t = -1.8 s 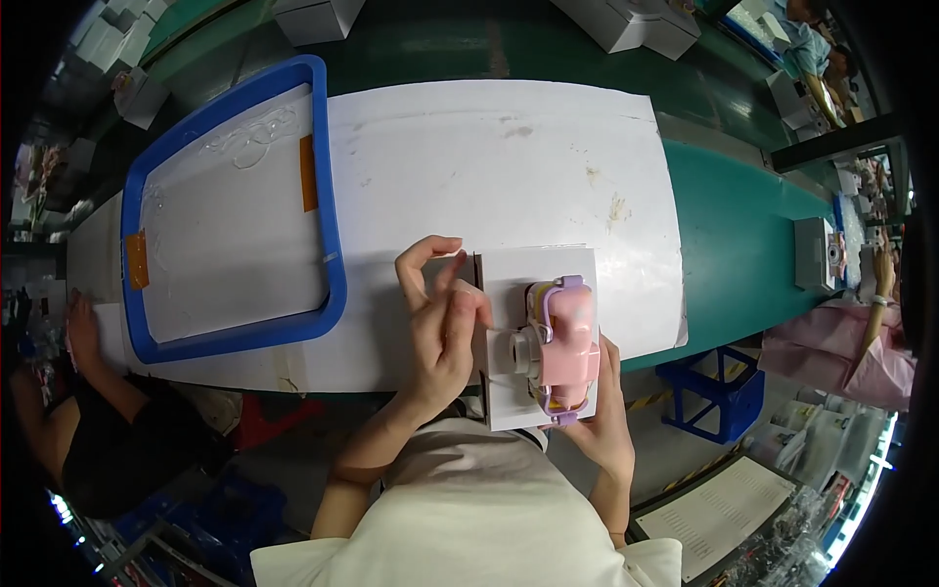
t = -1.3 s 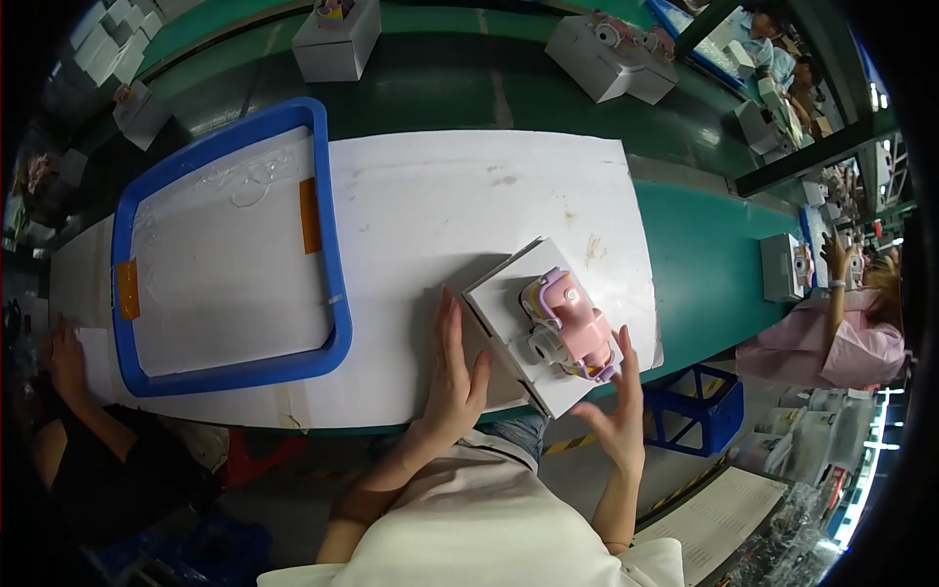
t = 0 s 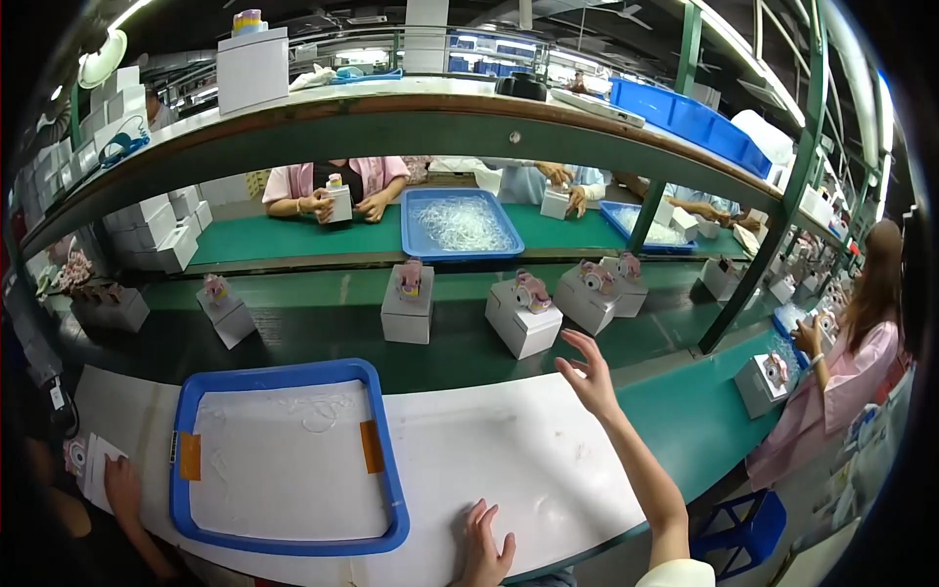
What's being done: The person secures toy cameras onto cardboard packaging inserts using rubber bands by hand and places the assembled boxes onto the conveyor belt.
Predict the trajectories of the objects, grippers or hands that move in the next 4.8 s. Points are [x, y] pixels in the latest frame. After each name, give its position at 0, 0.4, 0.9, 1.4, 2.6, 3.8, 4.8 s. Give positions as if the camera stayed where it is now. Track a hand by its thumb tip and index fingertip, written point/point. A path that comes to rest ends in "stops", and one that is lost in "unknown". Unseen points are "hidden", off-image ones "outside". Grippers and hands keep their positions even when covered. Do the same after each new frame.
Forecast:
white box with pink toy camera: [252, 66] [252, 66] [246, 65] [230, 22] [472, 488] stops
left hand: [511, 534]/[497, 507] [502, 546]/[501, 524] [483, 559]/[482, 544] [468, 551]/[464, 539] [326, 491]/[319, 466] [295, 412]/[294, 409] [287, 413]/[293, 417]
right hand: [558, 362]/[567, 332] [497, 351]/[524, 236] [210, 67]/[266, 12] [203, 22]/outside [527, 541]/[555, 490] [570, 482]/[566, 471] [615, 427]/[607, 417]

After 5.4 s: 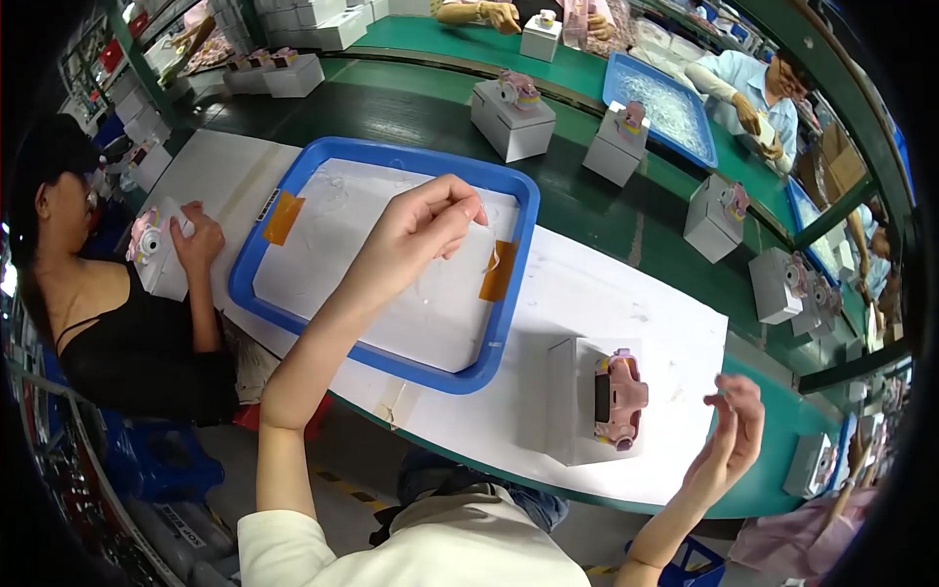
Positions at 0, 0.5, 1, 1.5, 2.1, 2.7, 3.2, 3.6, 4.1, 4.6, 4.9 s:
white box with pink toy camera: [596, 399] [596, 399] [596, 399] [596, 399] [596, 399] [588, 458] [556, 463] [549, 448] [551, 443] [550, 407] [565, 402]
clear rubber band: [489, 255] [539, 298] [674, 322] [603, 447] hidden hidden hidden hidden hidden [564, 360] [572, 355]
left hand: [473, 210]/[482, 220] [522, 288]/[531, 293] [468, 270]/[460, 223] [562, 429]/[556, 432] [553, 305]/[535, 314] [562, 362]/[571, 379] [526, 372]/[544, 387] [527, 400]/[534, 387] [551, 380]/[548, 354] [539, 363]/[532, 353] [541, 362]/[534, 355]
right hand: [716, 409]/[719, 391] [660, 257]/[632, 289] [697, 309]/[674, 313] [646, 460]/[631, 470] [743, 306]/[726, 349] [638, 386]/[628, 405] [600, 406]/[592, 421] [599, 394]/[601, 405] [596, 381]/[595, 376] [590, 381]/[605, 362] [588, 375]/[600, 364]

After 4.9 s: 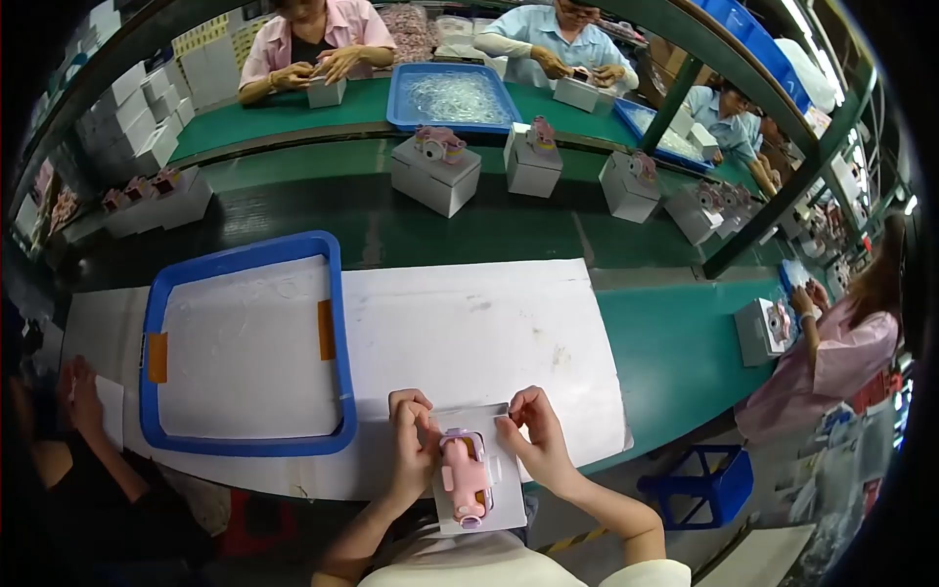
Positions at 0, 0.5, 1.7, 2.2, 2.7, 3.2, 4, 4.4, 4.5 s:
white box with pink toy camera: [475, 470] [507, 456] [530, 456] [526, 444] [522, 440] [525, 440] [533, 443] stops
clear rubber band: [469, 411] [509, 395] [526, 405] [524, 423] [524, 429] [527, 429] [536, 422] [532, 413] [529, 414]
left hand: [439, 429]/[427, 427] [464, 416]/[466, 409] [521, 453]/[505, 411] [511, 449]/[495, 437] [514, 446]/[497, 439] [516, 449]/[498, 438] [520, 456]/[505, 429] stops
right hand: [496, 425]/[504, 408] [543, 415]/[536, 394] [543, 475]/[542, 407] [545, 466]/[556, 425] [540, 460]/[552, 427] [554, 447]/[556, 434] [556, 422]/[558, 423] stops

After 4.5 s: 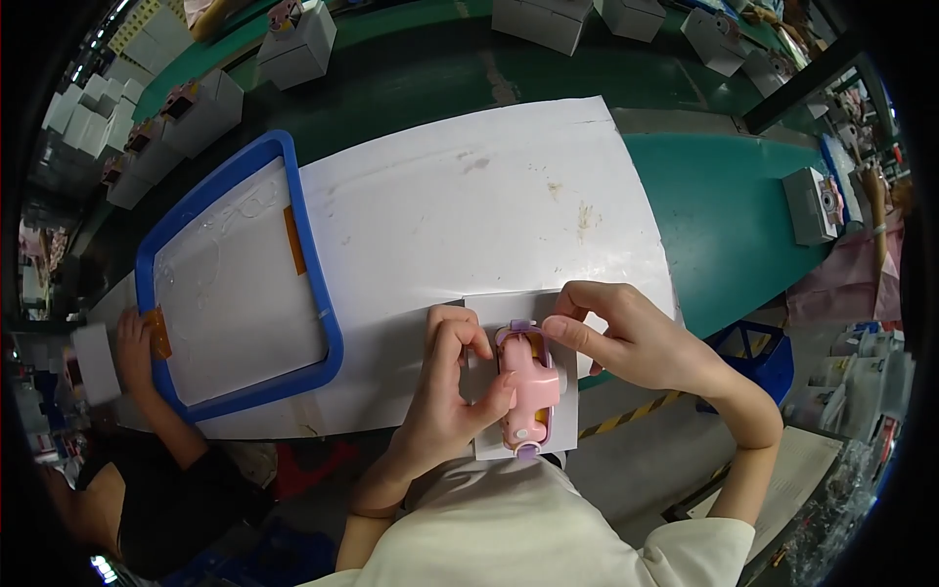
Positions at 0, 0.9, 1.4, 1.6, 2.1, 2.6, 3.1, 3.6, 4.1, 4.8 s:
white box with pink toy camera: [522, 380] [513, 380] [508, 382] [507, 382] [490, 404] [470, 400] [456, 349] stops
left hand: [510, 383]/[488, 353] [493, 379]/[479, 385] [429, 354]/[445, 368] [444, 342]/[460, 349] [416, 374]/[438, 365] [435, 367]/[393, 318] [329, 363]/[333, 338] [219, 295]/[208, 281] [206, 280]/[196, 270] [220, 259]/[219, 253]
right hand: [549, 349]/[563, 336] [540, 399]/[566, 380] [547, 337]/[564, 355] [552, 316]/[557, 345] [553, 316]/[538, 340] [517, 306]/[507, 293] [598, 343]/[617, 263] [613, 394]/[659, 307] [639, 365]/[686, 289] [644, 371]/[680, 302]

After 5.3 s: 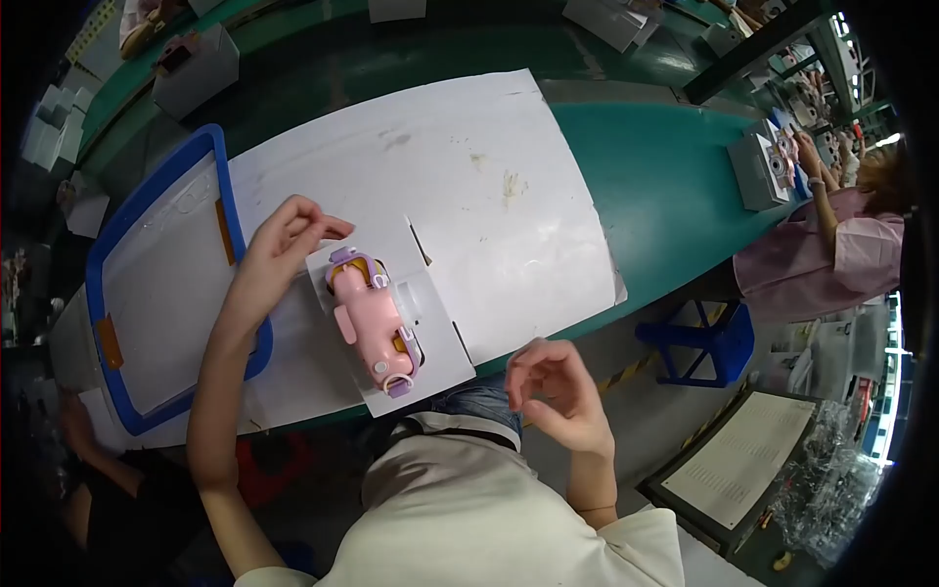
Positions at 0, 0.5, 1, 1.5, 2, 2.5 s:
white box with pink toy camera: [387, 318] [416, 318] [408, 335] [411, 321] [364, 313] [364, 313]
clear rubber band: hidden hidden hidden hidden [382, 465] [402, 500]
left hand: [313, 220]/[320, 223] [330, 356]/[337, 335] [285, 369]/[304, 366] [336, 353]/[348, 333] [381, 492]/[371, 488] [391, 507]/[372, 512]
right hand: [525, 415]/[529, 356] [504, 294]/[508, 277] [522, 299]/[520, 285] [478, 290]/[479, 279] [407, 493]/[421, 456] [429, 512]/[439, 505]

